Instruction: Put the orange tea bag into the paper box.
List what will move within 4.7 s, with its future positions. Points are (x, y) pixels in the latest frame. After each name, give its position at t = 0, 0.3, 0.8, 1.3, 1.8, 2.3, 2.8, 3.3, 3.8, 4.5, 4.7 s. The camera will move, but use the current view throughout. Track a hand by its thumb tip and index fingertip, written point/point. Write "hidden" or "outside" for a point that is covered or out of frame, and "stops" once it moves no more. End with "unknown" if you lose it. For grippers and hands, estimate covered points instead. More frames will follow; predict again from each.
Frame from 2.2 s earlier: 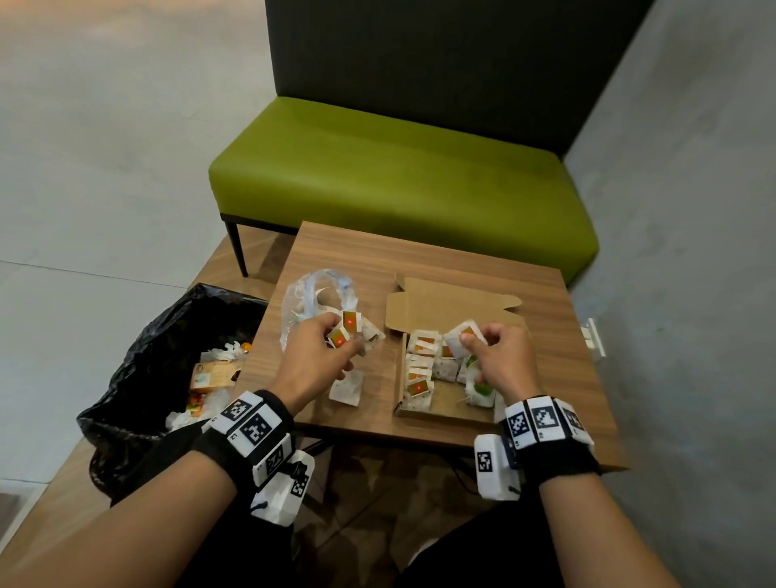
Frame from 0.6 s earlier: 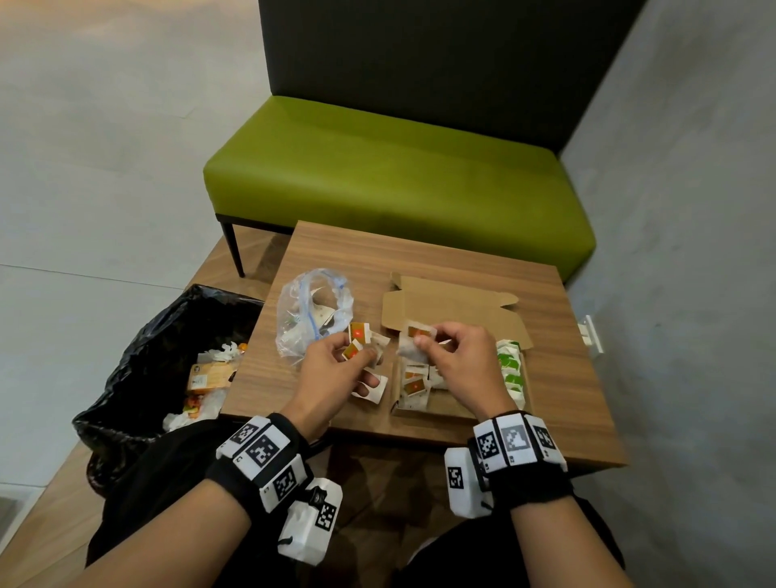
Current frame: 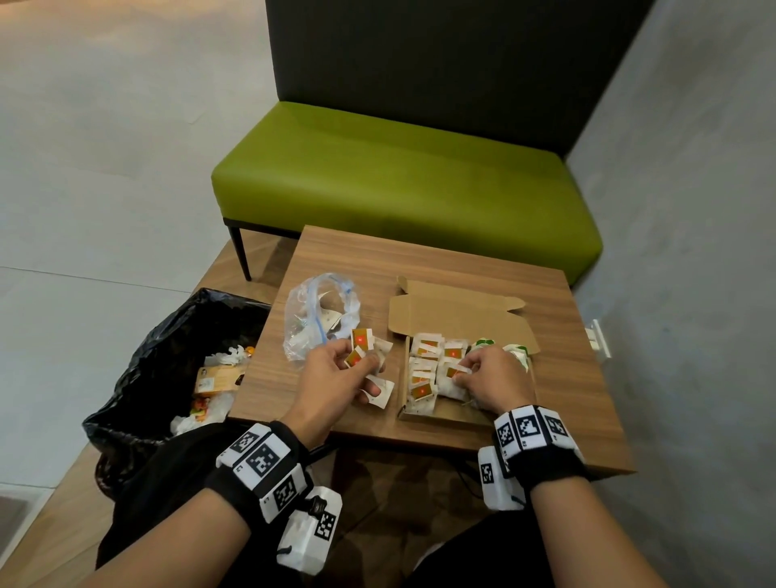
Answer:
orange-tagged tea bag: (361, 344) (366, 345) (381, 347) (440, 329) (422, 323) (463, 361) (470, 390) (454, 398) (446, 398) (444, 403) (443, 405)
orange-tagged tea bag: (380, 392) (380, 392) (380, 392) (380, 392) (380, 392) (380, 392) (373, 368) (401, 277) (382, 291) (392, 339) (394, 364)
left hand: (376, 354)/(375, 354) (383, 358)/(380, 359) (394, 361)/(395, 352) (366, 369)/(365, 360) (420, 356)/(420, 331) (372, 385)/(374, 359) (375, 373)/(373, 371) (413, 288)/(409, 268) (400, 306)/(395, 281) (398, 339)/(404, 336) (398, 341)/(407, 348)
right hand: (454, 375)/(459, 366) (455, 378)/(458, 365) (389, 346)/(390, 347) (450, 321)/(448, 321) (432, 317)/(431, 315) (467, 353)/(466, 362) (474, 384)/(472, 384) (457, 394)/(457, 394) (454, 390)/(456, 391) (427, 379)/(432, 338) (383, 398)/(383, 376)

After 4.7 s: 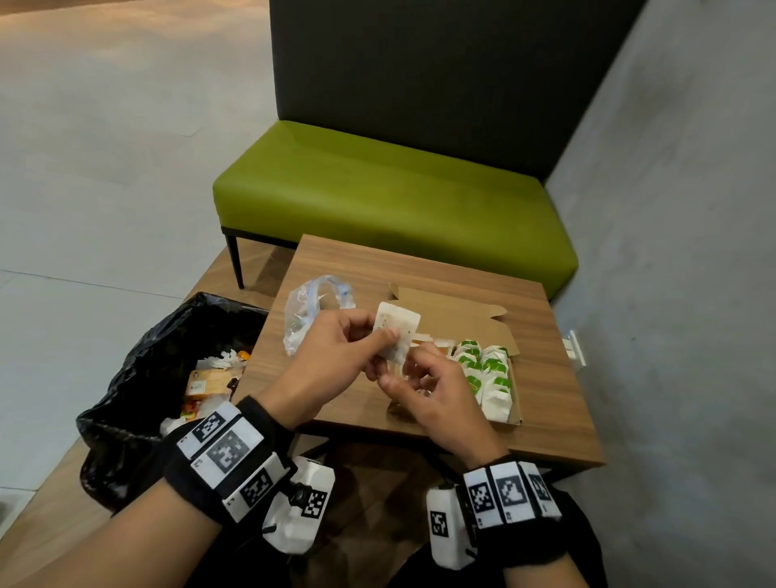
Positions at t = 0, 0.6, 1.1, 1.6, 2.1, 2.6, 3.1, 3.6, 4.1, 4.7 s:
orange-tagged tea bag: (395, 331) (389, 348) (410, 396) (406, 398) (419, 381) (452, 361) (438, 390) stops
left hand: (393, 329)/(401, 335) (385, 331)/(390, 355) (411, 376)/(408, 401) (404, 378)/(412, 401) (418, 375)/(424, 383) (445, 361)/(446, 370) (411, 390)/(411, 383) (419, 387)/(420, 373) (417, 388)/(417, 375) (404, 362)/(405, 360)
right hand: (379, 379)/(379, 361) (385, 422)/(372, 412) (430, 361)/(429, 354) (431, 378)/(413, 378) (426, 372)/(430, 350) (457, 355)/(457, 352) (444, 383)/(442, 379) (451, 378)/(454, 370) (439, 402)/(426, 402) (459, 398)/(449, 405)

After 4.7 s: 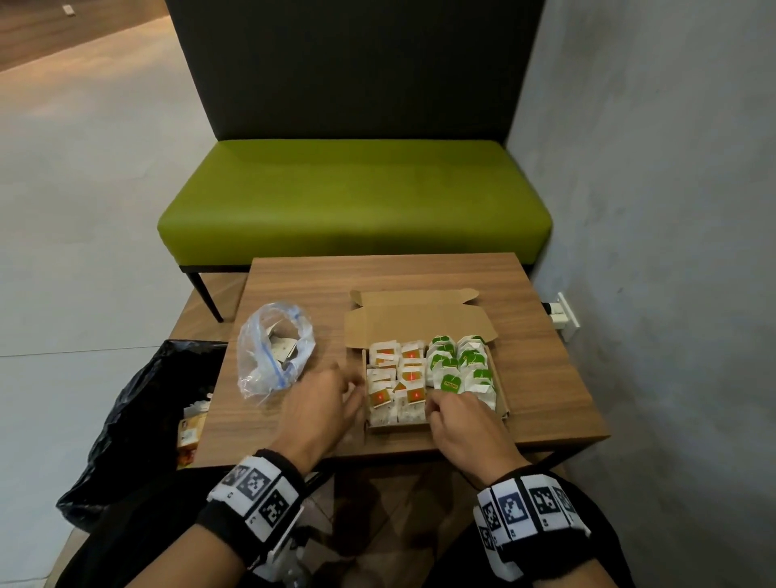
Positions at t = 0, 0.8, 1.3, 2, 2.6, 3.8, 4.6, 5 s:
clear zip plastic bag: (275, 349) (286, 366) (292, 380) (295, 386) (282, 366) (274, 366) stops
orange-tagged tea bag: hidden hidden hidden hidden (311, 356) (378, 377) (412, 405) (415, 404)
left hand: (366, 381)/(369, 377) (268, 376)/(271, 343) (268, 393)/(278, 346) (279, 404)/(286, 360) (281, 381)/(264, 334) (369, 372)/(377, 370) (380, 410)/(365, 384) (384, 409)/(365, 377)
right hand: (433, 406)/(426, 415) (293, 369)/(280, 363) (302, 391)/(297, 396) (302, 392)/(302, 401) (309, 355)/(317, 368) (378, 369)/(384, 366) (414, 397)/(419, 401) (411, 415)/(416, 388)

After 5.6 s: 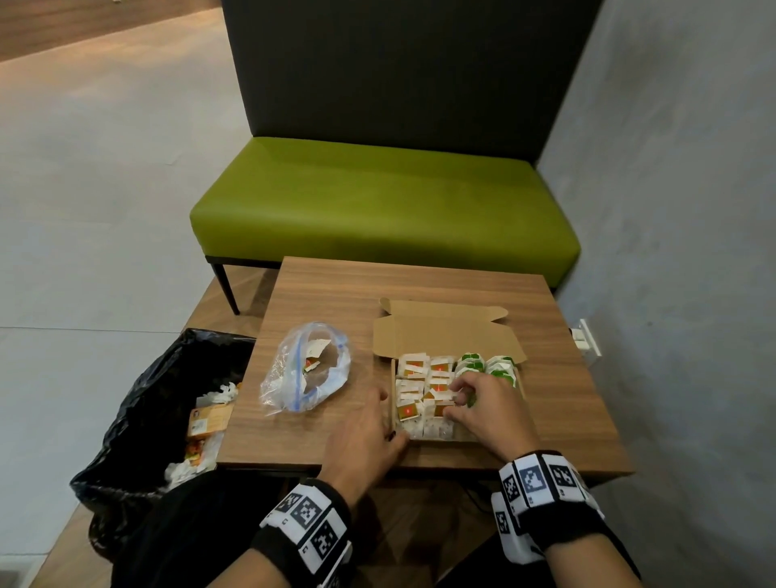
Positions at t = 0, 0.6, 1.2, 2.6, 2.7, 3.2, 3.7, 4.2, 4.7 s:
clear zip plastic bag: (306, 367) (318, 362) (316, 395) (304, 407) stops
orange-tagged tea bag: (315, 354) (315, 354) (312, 397) (394, 422) (395, 417) (386, 448) (383, 487) (396, 416) (401, 440)
left hand: (412, 428)/(391, 389) (320, 375)/(303, 357) (298, 407)/(312, 378) (398, 398)/(405, 392) (393, 396)/(397, 395) (386, 420)/(392, 421) (386, 446)/(382, 448) (387, 390)/(389, 402) (397, 407)/(405, 418)
right hand: (442, 410)/(449, 392) (412, 383)/(416, 385) (338, 391)/(327, 377) (411, 405)/(409, 392) (411, 436)/(415, 398) (390, 520)/(380, 523) (465, 447)/(458, 434) (388, 487)/(393, 455) (422, 386)/(419, 392)

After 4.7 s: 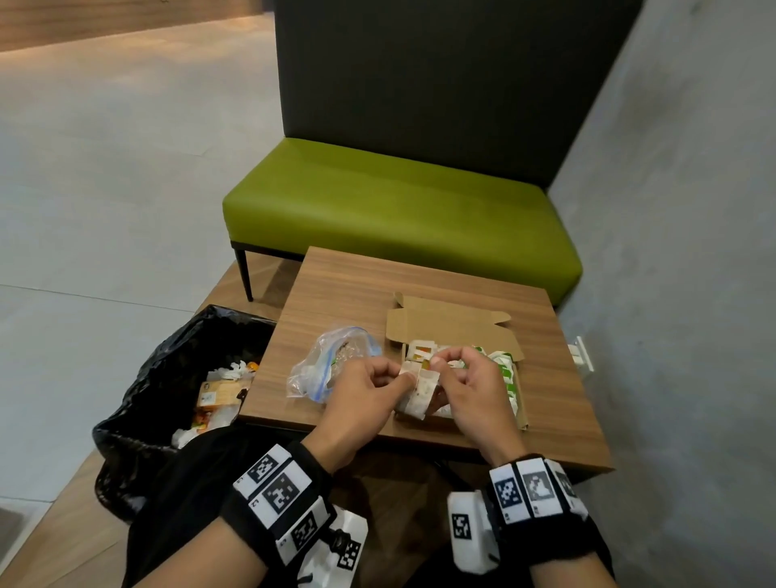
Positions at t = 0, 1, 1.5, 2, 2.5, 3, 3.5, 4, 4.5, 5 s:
clear zip plastic bag: (331, 363) (331, 363) (331, 363) (331, 363) (331, 363) (331, 363) (341, 359) (346, 366) (352, 356) (349, 355)
orange-tagged tea bag: (417, 390) (410, 427) (421, 405) (429, 396) (436, 394) stops
green-tagged tea bag: hidden hidden hidden hidden hidden hidden (335, 371) (335, 371) (335, 371) (349, 362)
left hand: (412, 372)/(418, 382) (415, 395)/(415, 413) (418, 386)/(422, 388) (407, 413)/(412, 393) (407, 417)/(412, 397) (371, 356)/(368, 344) (326, 378)/(335, 360) (323, 380)/(326, 350) (336, 380)/(332, 350) (336, 385)/(329, 352)
right hand: (434, 358)/(431, 363) (418, 420)/(422, 407) (426, 397)/(427, 392) (432, 392)/(433, 386) (426, 394)/(434, 378) (437, 371)/(434, 373) (344, 368)/(344, 349) (359, 375)/(364, 360) (352, 388)/(337, 365) (355, 367)/(351, 344)

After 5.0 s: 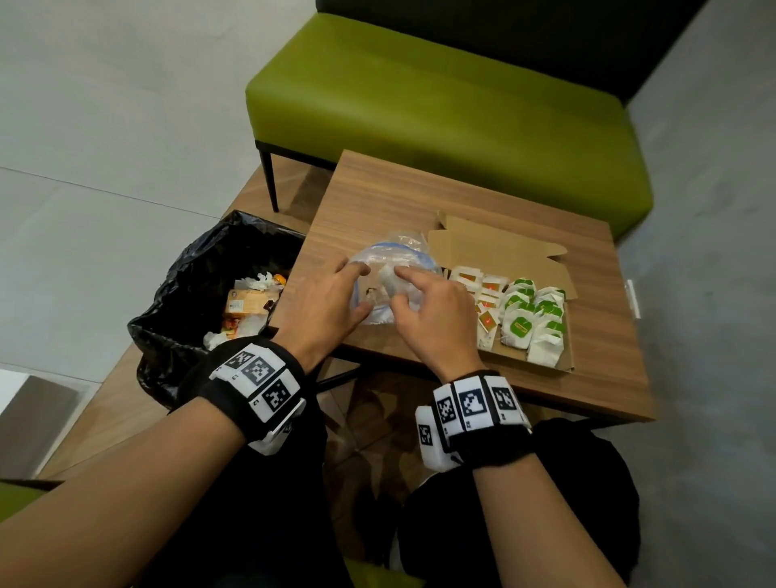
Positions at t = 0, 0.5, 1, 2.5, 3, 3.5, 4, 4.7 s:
clear zip plastic bag: (393, 274) (385, 261) (377, 259) stops
green-tagged tea bag: (390, 281) (461, 277) (449, 309) (454, 342) (455, 346) (455, 355) (496, 328) (517, 335)
left hand: (372, 306)/(366, 269) (383, 287)/(369, 259) (441, 293)/(437, 269) (452, 322)/(454, 335) (451, 331)/(448, 349) (455, 325)/(464, 341) (480, 340)/(480, 316) (463, 363)/(463, 334)
right hand: (396, 287)/(393, 262) (474, 269)/(480, 259) (455, 301)/(476, 279) (473, 336)/(444, 315) (467, 318)/(471, 308) (464, 343)/(459, 330) (506, 329)/(508, 319) (525, 334)/(522, 323)

